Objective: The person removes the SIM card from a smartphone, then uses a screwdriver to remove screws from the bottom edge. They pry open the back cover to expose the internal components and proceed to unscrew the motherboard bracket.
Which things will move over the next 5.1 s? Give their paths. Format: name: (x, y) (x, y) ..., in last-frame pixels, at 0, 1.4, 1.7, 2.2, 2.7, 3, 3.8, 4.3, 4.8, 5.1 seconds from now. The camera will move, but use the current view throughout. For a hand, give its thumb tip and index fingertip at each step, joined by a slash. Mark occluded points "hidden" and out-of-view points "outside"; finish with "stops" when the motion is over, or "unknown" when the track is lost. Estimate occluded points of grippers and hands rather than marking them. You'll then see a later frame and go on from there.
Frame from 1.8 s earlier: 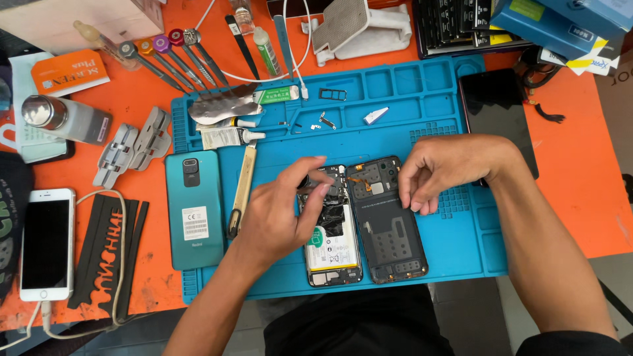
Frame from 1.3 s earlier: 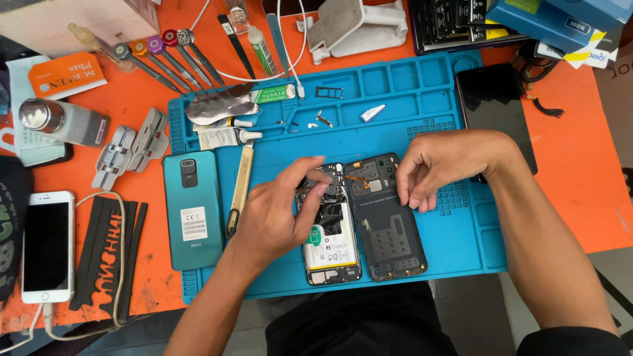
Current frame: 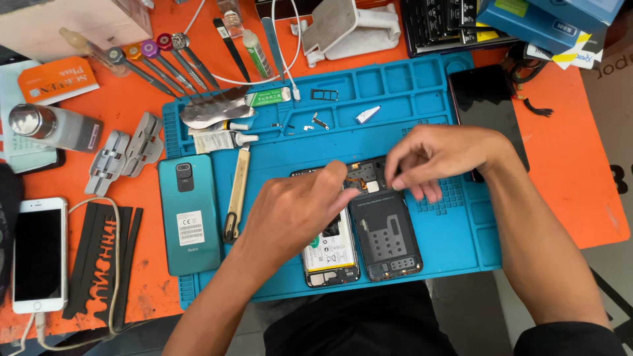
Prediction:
left hand: (355, 194)/(340, 178) (340, 197)/(348, 180) (336, 194)/(346, 178) (311, 165)/(281, 140) (310, 161)/(274, 134) (316, 163)/(278, 136) (314, 164)/(276, 134) (299, 182)/(307, 165) (290, 167)/(292, 134) (290, 169)/(293, 136)
right hand: (397, 189)/(391, 193) (342, 176)/(328, 174) (342, 177)/(328, 174) (343, 202)/(341, 191) (342, 192)/(345, 188) (339, 197)/(344, 192) (339, 183)/(340, 179) (341, 190)/(337, 189) stops

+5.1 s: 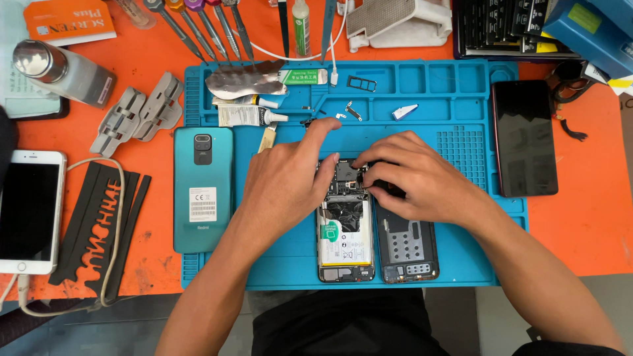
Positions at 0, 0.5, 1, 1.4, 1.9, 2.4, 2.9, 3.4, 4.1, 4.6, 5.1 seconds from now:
gray precision screwdriver with black cap: hidden hidden hidden hidden hidden hidden (319, 152) (320, 154) (326, 160) (330, 162) (323, 156)
left hand: (327, 157)/(335, 123) (329, 158)/(337, 125) (329, 159)/(337, 125) (326, 155)/(333, 121) (327, 154)/(334, 123) (328, 155)/(335, 122) (348, 160)/(348, 117) (353, 161)/(346, 122) (359, 168)/(355, 126) (361, 170)/(359, 129) (354, 162)/(346, 117)
right hand: (369, 187)/(369, 187) (362, 183)/(364, 185) (358, 185)/(365, 188) (381, 175)/(382, 179) (381, 182)/(377, 180) (370, 187)/(375, 185) (369, 193)/(372, 183) (375, 181)/(385, 171) (373, 187)/(383, 172) (366, 192)/(377, 171) (371, 184)/(376, 164)

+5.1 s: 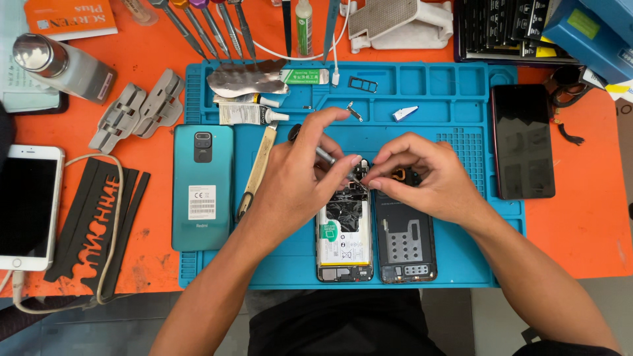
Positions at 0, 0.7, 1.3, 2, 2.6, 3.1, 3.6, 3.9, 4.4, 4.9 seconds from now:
gray precision screwdriver with black cap: (324, 155) (312, 142) (290, 127) (337, 166) hidden hidden hidden hidden (297, 159) (312, 164)
left hand: (356, 162)/(349, 118) (339, 150)/(330, 104) (316, 137)/(292, 91) (347, 181)/(349, 148) (343, 204)/(366, 200) (367, 184)/(336, 178) (372, 187)/(339, 183) (359, 181)/(340, 181) (330, 163)/(298, 146) (342, 170)/(312, 148)
right hand: (371, 185)/(378, 165) (386, 161)/(377, 156) (361, 198)/(360, 184) (364, 200)/(362, 192) (364, 199)/(356, 179) (365, 200)/(362, 189) (367, 202)/(360, 191) (364, 200)/(358, 188) (354, 208)/(349, 192) (354, 204)/(358, 195)

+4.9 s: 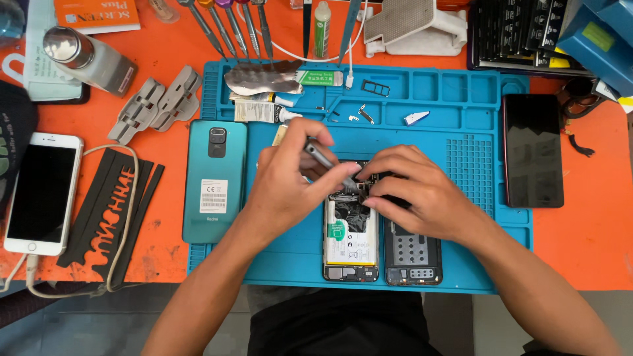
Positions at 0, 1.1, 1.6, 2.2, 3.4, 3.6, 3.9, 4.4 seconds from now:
gray precision screwdriver with black cap: (325, 162) (304, 161) (310, 169) (309, 171) hidden hidden hidden (287, 160)
left hand: (354, 170)/(326, 147) (326, 162)/(314, 142) (332, 168)/(322, 151) (333, 170)/(321, 152) (315, 204)/(337, 188) (324, 209)/(362, 186) (321, 198)/(342, 182) (324, 167)/(295, 140)
right hand: (364, 204)/(367, 195) (367, 203)/(357, 186) stops

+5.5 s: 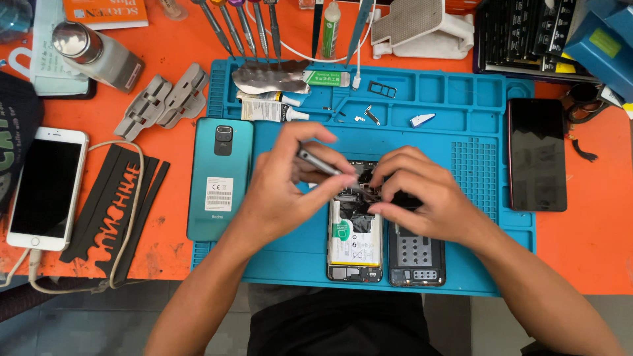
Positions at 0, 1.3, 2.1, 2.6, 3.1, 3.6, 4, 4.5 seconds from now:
gray precision screwdriver with black cap: (323, 166) hidden hidden (304, 156) (317, 155) (331, 162) (295, 145) (317, 153)
left hand: (353, 181)/(331, 141) (349, 167)/(319, 167) (333, 186)/(366, 146) (338, 158)/(312, 137) (350, 158)/(315, 135) (363, 174)/(335, 140) (319, 146)/(301, 119) (331, 159)/(336, 134)
right hand: (369, 210)/(385, 203) (367, 214)/(357, 184) (369, 209)/(360, 183) (367, 207)/(358, 183) (372, 194)/(371, 191) (376, 201)/(385, 188) (369, 205)/(359, 177) (370, 210)/(358, 184)

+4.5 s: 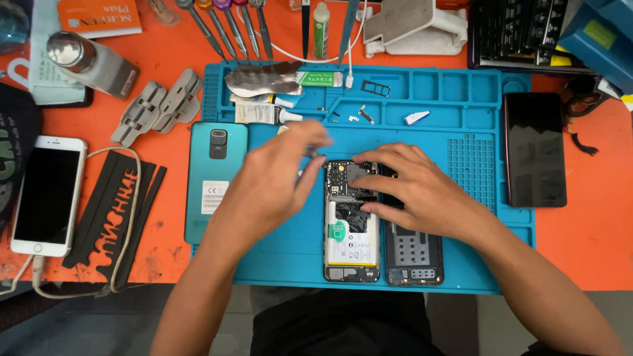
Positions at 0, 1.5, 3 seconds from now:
gray precision screwdriver with black cap: (307, 155) hidden (296, 138)
left hand: (322, 161)/(325, 136) (338, 149)/(315, 150) (325, 144)/(293, 112)
right hand: (364, 210)/(352, 184) (364, 206)/(352, 181) (369, 184)/(364, 179)

